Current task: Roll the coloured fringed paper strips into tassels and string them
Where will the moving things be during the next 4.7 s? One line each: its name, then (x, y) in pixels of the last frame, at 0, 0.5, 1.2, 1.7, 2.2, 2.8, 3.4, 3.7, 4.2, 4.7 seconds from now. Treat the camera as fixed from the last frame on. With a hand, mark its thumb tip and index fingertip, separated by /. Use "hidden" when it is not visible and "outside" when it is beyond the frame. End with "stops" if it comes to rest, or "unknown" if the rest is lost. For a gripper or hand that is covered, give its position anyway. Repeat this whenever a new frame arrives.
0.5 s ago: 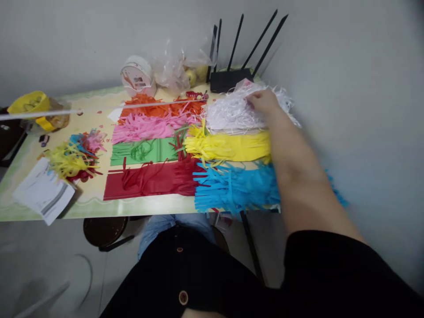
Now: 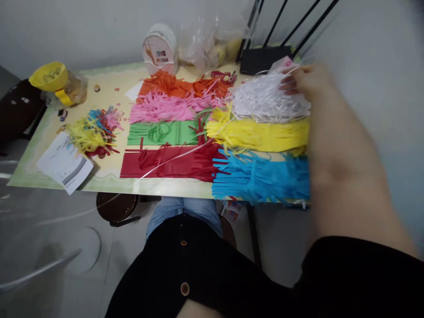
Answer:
white ribbon string: (169, 161) (196, 150) (170, 164) (175, 164) (177, 164) (173, 163) (181, 147) (174, 147) (173, 145) (171, 142)
thin needle: hidden hidden hidden hidden hidden hidden (186, 98) (184, 98) (180, 90) (176, 88)
right hand: (297, 71)/(282, 74) (270, 76)/(270, 77) (166, 131)/(167, 132) (170, 128)/(172, 129) (168, 134)/(167, 134) unknown

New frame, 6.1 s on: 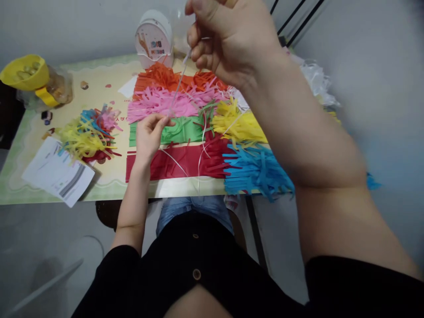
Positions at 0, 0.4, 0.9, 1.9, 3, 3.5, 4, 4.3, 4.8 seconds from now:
white ribbon string: (203, 146) (183, 163) (180, 165) (181, 163) (181, 165) (184, 166) (183, 167) (184, 168) (180, 171)
thin needle: (186, 26) hidden hidden hidden (128, 110) (138, 119) hidden hidden hidden
orange paper tassel: hidden hidden hidden (89, 123) (101, 126) (110, 128) (131, 140) (140, 149) (140, 149)
left hand: (171, 112)/(169, 122) (100, 140)/(106, 139) (104, 162)/(106, 155) (96, 116)/(98, 113) (121, 115)/(124, 112) (134, 118)/(135, 117) (154, 148)/(155, 147) (101, 131)/(105, 131) (113, 164)/(117, 164)
right hand: outside/(188, 6) (183, 107)/(190, 104) (171, 137)/(175, 132) (144, 130)/(147, 126) (133, 115)/(128, 117) (132, 122)/(131, 108) (147, 102)/(156, 107) (143, 108)/(153, 112) (134, 124)/(145, 125)

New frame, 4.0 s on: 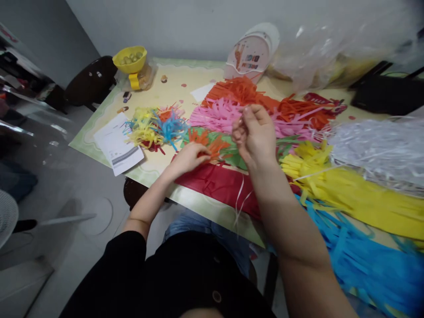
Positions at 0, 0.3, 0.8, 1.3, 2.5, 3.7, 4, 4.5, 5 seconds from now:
white ribbon string: (240, 193) (244, 196) (242, 198) (245, 200) (245, 194) (245, 194) (244, 195) (245, 193) (216, 187)
thin needle: hidden hidden hidden (213, 132) (219, 119) hidden hidden hidden hidden
orange paper tassel: (208, 145) (213, 159) stops
blue paper tassel: (172, 130) (172, 130) (172, 130) (177, 130) (225, 127) (217, 138) (201, 143) (198, 151) (202, 154)
left hand: (209, 155)/(210, 155) (165, 118)/(168, 119) (161, 150)/(163, 152) (178, 132)/(178, 134) (212, 122)/(211, 116) (217, 134)/(214, 133) (210, 141)/(208, 139) (210, 144)/(205, 144) (174, 153)/(176, 154)
right hand: (238, 110)/(239, 117) (234, 117)/(235, 123) (219, 130)/(221, 133) (214, 133)/(216, 137) (221, 123)/(217, 126) (215, 126)/(218, 125) (211, 135)/(218, 108) (208, 140)/(213, 138) (273, 105)/(284, 114)

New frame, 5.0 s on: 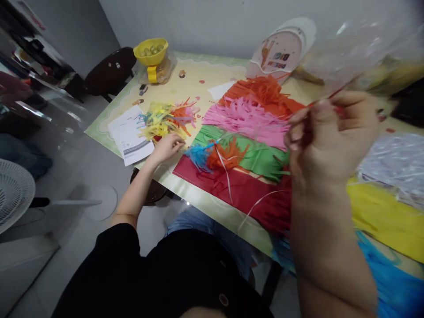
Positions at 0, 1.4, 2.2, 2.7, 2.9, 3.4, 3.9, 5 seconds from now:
white ribbon string: (229, 185) (247, 197) (249, 197) (256, 192) (254, 197) (244, 207) (246, 198) (250, 199)
thin needle: hidden hidden (272, 109) (275, 104) (248, 104) hidden hidden hidden
dark red paper tassel: (161, 140) (208, 138) (223, 162) stops
pink paper tassel: (189, 112) (189, 112) (189, 110) (190, 107) (192, 98) (192, 111) (220, 113) (237, 122)
left hand: (185, 148)/(187, 150) (221, 126)/(217, 122) (189, 106)/(191, 110) (192, 103)/(190, 101) (183, 90)/(182, 93) (182, 106)/(182, 106) (212, 104)/(213, 105) (233, 129)/(229, 128)
right hand: (309, 102)/(319, 113) (219, 126)/(224, 128) (263, 116)/(263, 121) (266, 113)/(264, 120) (236, 110)/(238, 112) (197, 121)/(196, 121) (226, 106)/(223, 104) (239, 111)/(239, 117)

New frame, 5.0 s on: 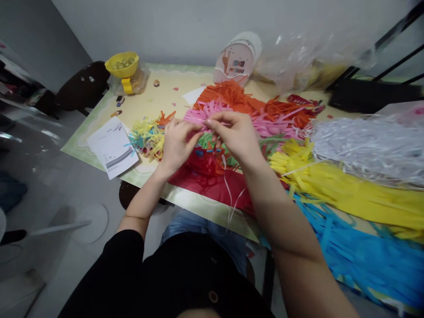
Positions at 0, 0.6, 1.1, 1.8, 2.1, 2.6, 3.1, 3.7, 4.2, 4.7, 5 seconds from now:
white ribbon string: (229, 194) (237, 196) (237, 199) (238, 194) (237, 198) (238, 198) (238, 201) (235, 200) (234, 203) stops
thin needle: hidden (236, 106) hidden hidden hidden hidden hidden (223, 111) (211, 114) (197, 115) (201, 116)
pink paper tassel: (202, 128) (228, 183) stops
yellow paper tassel: (156, 147) (175, 139) (180, 134) (194, 137) (198, 138) (199, 139) (206, 139) (204, 160) stops
blue paper tassel: (136, 140) (136, 140) (136, 140) (136, 140) (136, 140) (136, 140) (136, 140) (135, 139) (133, 112) (161, 129) (190, 144)
left hand: (206, 133)/(203, 132) (178, 142)/(179, 139) (181, 129)/(179, 128) (202, 126)/(202, 124) (201, 125)/(198, 117) (204, 123)/(200, 119) (205, 138)/(205, 136) (170, 132)/(171, 133) (127, 90)/(127, 98) (159, 105)/(159, 115) (204, 127)/(194, 135)
right hand: (205, 117)/(209, 122) (230, 110)/(229, 120) (195, 120)/(198, 118) (202, 116)/(200, 115) (206, 127)/(203, 125) (206, 127)/(203, 128) (198, 132)/(203, 131) (218, 118)/(218, 119) (207, 120)/(209, 123) (194, 119)/(197, 122) (200, 121)/(202, 122)

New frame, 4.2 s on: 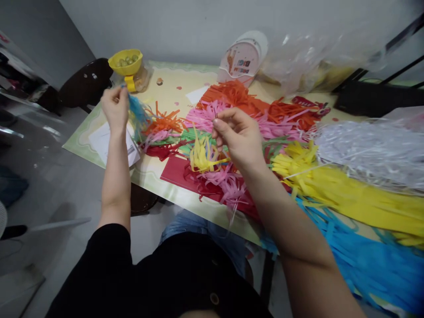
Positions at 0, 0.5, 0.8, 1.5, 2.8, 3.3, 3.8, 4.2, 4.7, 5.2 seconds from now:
thin needle: (215, 114) (201, 114) (205, 116) (215, 120) (213, 124) (249, 108) (299, 84) (253, 101) (243, 107) (242, 107)
blue paper tassel: (136, 110) (163, 127) (195, 144) (202, 144) (211, 142) (218, 143) (196, 151) (194, 165) stops
left hand: (129, 87)/(129, 95) (163, 103)/(162, 113) (208, 127)/(197, 134) (209, 127)/(202, 127) (213, 126)/(207, 126) (213, 141)/(211, 140) (211, 168)/(209, 166) (172, 130)/(173, 132) (159, 124)/(161, 126) (173, 111)/(172, 111)
right hand: (211, 120)/(213, 122) (198, 118)/(200, 122) (204, 120)/(205, 122) (218, 124)/(215, 125) (214, 129)/(214, 133) (213, 136)/(211, 131) (271, 101)/(252, 107) (242, 113)/(235, 120) (235, 117)/(230, 123) (233, 117)/(230, 123)

